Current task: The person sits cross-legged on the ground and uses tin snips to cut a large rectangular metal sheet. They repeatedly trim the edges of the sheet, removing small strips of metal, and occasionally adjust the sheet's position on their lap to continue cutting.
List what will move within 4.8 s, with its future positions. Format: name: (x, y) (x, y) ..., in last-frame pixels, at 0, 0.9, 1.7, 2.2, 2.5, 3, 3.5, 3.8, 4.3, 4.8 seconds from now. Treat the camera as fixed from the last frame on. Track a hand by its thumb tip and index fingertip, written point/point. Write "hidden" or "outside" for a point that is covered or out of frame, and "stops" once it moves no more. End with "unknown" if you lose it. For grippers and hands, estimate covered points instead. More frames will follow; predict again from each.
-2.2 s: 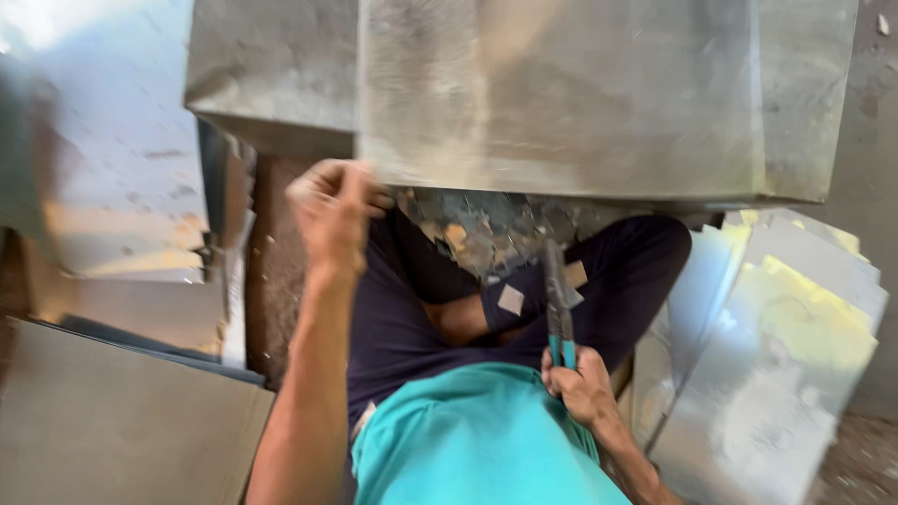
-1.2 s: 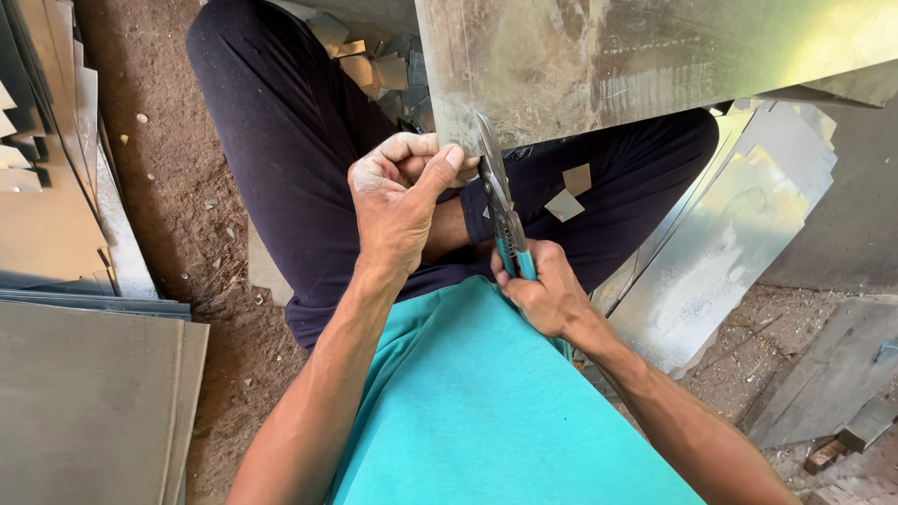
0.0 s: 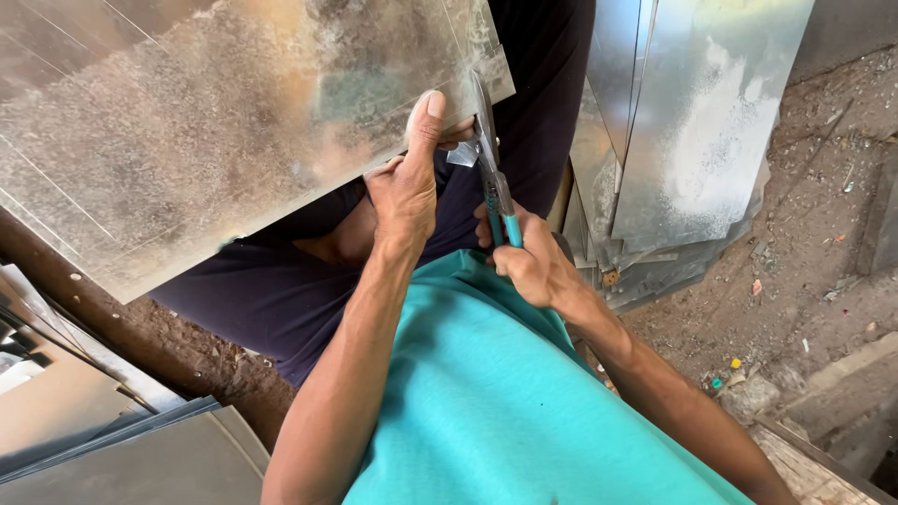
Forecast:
shiny metal sheet with scribed lines: (224, 91) (176, 94) (382, 58) (387, 64) (347, 65) (261, 89) (268, 98) (223, 98) (178, 86) outside
teal-handled tin snips: (494, 175) (485, 189) (397, 213) (406, 207) (447, 215) (511, 188) (520, 178) (527, 170) (501, 203) (440, 211)
left hand: (431, 114)/(438, 102) (359, 152)/(335, 137) (293, 192)/(298, 184) (263, 152)/(282, 161) (258, 132)/(301, 168) (470, 119)/(474, 111) (479, 121)/(480, 111) (447, 105)/(450, 112) (173, 201)/(205, 158) (298, 163)/(307, 159)
right hand: (502, 257)/(481, 223) (513, 247)/(509, 242) (440, 293)/(410, 260) (442, 273)/(439, 269) (494, 272)/(479, 259) (514, 269)/(493, 234) (513, 249)/(509, 248) (560, 228)/(557, 231) (528, 253)/(524, 249) (498, 288)/(471, 273)

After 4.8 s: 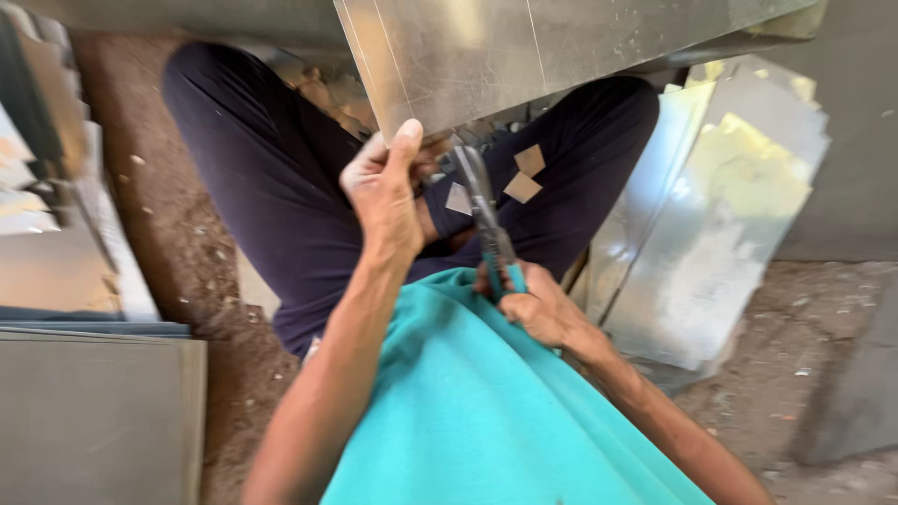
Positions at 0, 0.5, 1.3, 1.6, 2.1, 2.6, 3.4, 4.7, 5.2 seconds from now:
shiny metal sheet with scribed lines: (547, 35) (579, 52) (333, 68) (358, 86) (349, 107) (301, 76) (487, 70) (373, 63) (402, 56)
teal-handled tin snips: (487, 227) (469, 205) (552, 214) (553, 192) (553, 190) (548, 215) (459, 222) (589, 226) (606, 208)
left hand: (410, 132)/(415, 133) (421, 154)/(423, 148) (453, 140)/(462, 155) (511, 139)/(511, 132) (512, 149)/(511, 141) (493, 117)/(490, 117) (381, 161)/(378, 154) (522, 151)/(526, 161) (559, 152)/(556, 146)
right hand: (515, 309)/(493, 291) (500, 284)/(478, 256) (544, 289)/(523, 262) (533, 280)/(513, 249) (530, 266)/(524, 262) (551, 256)/(546, 252) (497, 294)/(473, 271) (560, 304)/(539, 272) (560, 283)/(545, 265)

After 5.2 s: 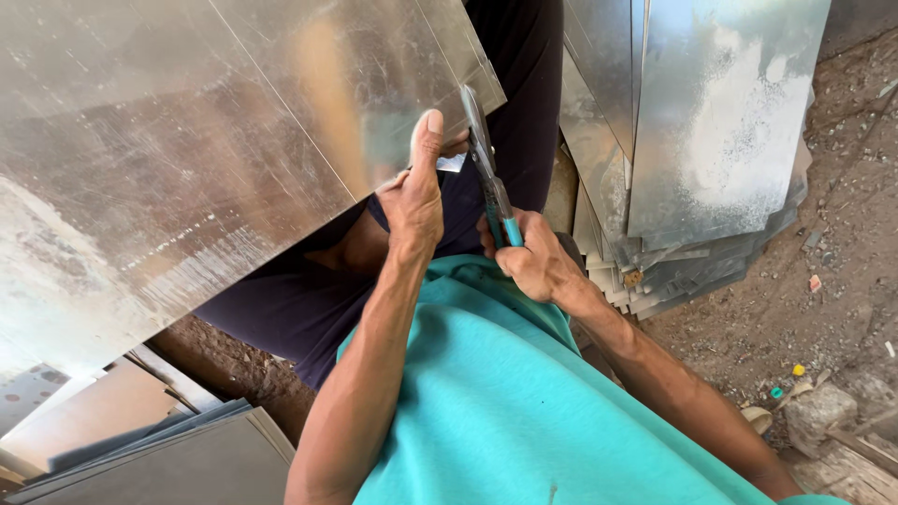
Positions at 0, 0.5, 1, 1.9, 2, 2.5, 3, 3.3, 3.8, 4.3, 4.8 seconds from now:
shiny metal sheet with scribed lines: (210, 119) (66, 124) (77, 90) hidden hidden hidden hidden hidden hidden hidden hidden
teal-handled tin snips: (491, 185) (491, 202) (500, 223) (502, 235) (500, 220) (481, 173) (349, 254) (282, 417) stops
plain dull gray metal sheet: (175, 470) (175, 470) (175, 470) (175, 470) (175, 470) (175, 470) (175, 470) (175, 470) outside outside outside
left hand: (436, 128)/(439, 114) (389, 167)/(399, 176) (431, 193)/(416, 179) unknown
right hand: (505, 256)/(488, 239) (542, 236)/(541, 208) (530, 256)/(524, 253) (525, 246)/(528, 252) (528, 246)/(529, 249) (502, 182)/(519, 182) (400, 192)/(377, 163) (298, 327)/(277, 317) (289, 471)/(270, 468) outside outside

